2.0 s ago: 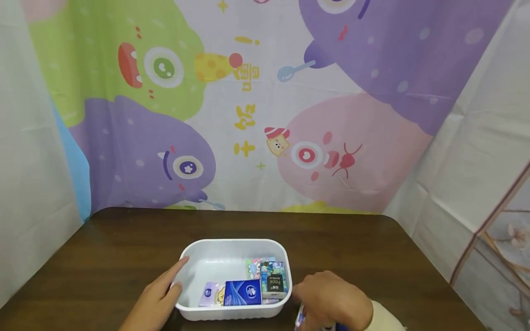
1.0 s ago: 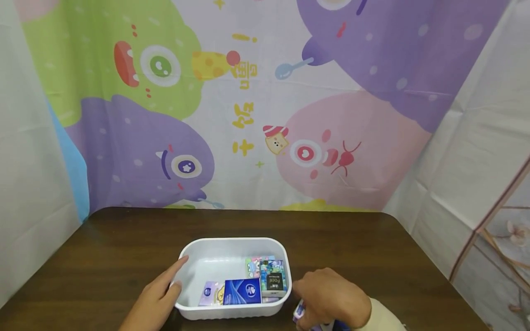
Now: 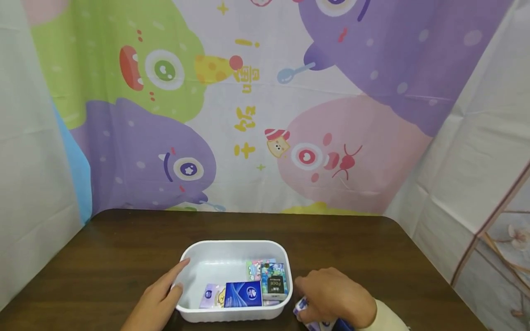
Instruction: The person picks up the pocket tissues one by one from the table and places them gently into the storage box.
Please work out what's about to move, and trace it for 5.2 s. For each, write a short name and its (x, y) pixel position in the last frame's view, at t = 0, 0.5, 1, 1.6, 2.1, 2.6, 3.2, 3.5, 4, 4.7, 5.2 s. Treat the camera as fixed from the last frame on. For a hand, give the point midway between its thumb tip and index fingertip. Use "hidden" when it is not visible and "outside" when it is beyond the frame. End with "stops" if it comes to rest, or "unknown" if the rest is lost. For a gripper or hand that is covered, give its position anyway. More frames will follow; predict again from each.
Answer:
lilac cartoon pocket tissue pack: (311, 316) (313, 314) (311, 308) (309, 297) (308, 290) (307, 282) (305, 274) (302, 264) (298, 260) (286, 255) (278, 254)
right hand: (298, 299) (297, 294) (296, 287) (296, 280) (295, 273) (296, 267) (295, 260) (294, 255) (288, 253) (276, 245) (269, 244)

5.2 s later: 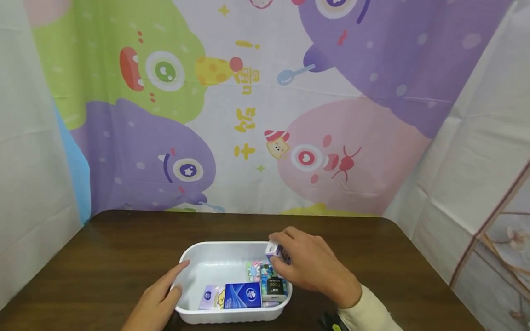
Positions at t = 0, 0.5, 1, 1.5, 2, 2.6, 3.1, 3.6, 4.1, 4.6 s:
lilac cartoon pocket tissue pack: (277, 255) (270, 254) (262, 256) (256, 259) (255, 261) (252, 261) (251, 265) (249, 266) (246, 266) (229, 273)
right hand: (269, 245) (262, 245) (253, 245) (249, 249) (248, 251) (244, 254) stops

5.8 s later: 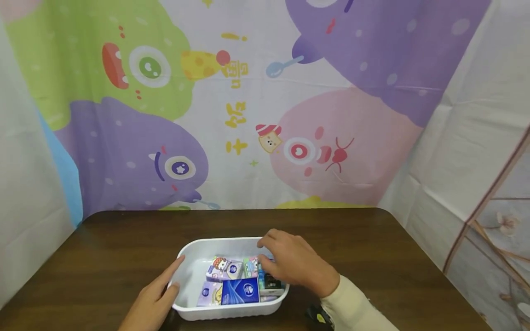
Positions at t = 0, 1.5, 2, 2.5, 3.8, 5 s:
left hand: (183, 262) (177, 258) (176, 248) (188, 227) (190, 227) (198, 240)
right hand: (256, 248) (289, 245) (292, 242) (289, 219) (298, 211) (316, 267)

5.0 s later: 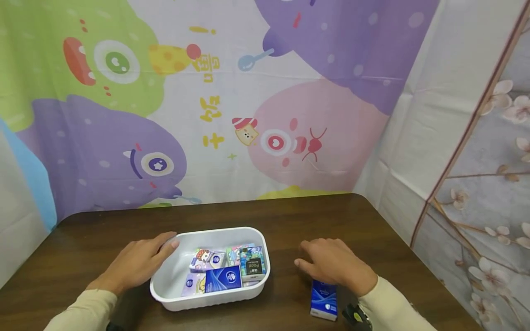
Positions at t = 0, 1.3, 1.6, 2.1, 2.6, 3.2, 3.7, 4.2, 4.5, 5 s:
dark blue pocket tissue pack: (325, 299) (323, 300) (322, 299) (318, 292) (305, 280) (291, 265) (275, 246) (257, 241) (242, 242) (232, 242)
right hand: (294, 252) (308, 276) (308, 276) (302, 271) (292, 260) (279, 244) (265, 229) (247, 225) (234, 226) (223, 228)

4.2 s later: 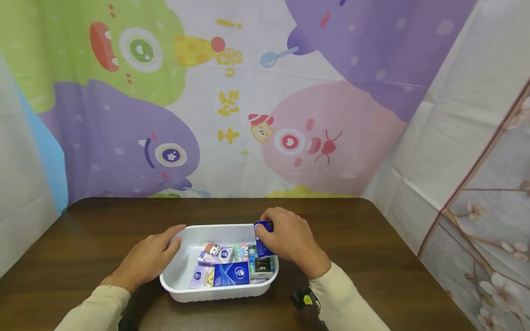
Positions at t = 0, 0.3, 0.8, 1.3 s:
dark blue pocket tissue pack: (265, 239) (250, 239) (240, 239) (227, 242)
right hand: (257, 223) (244, 223) (233, 224) (221, 234)

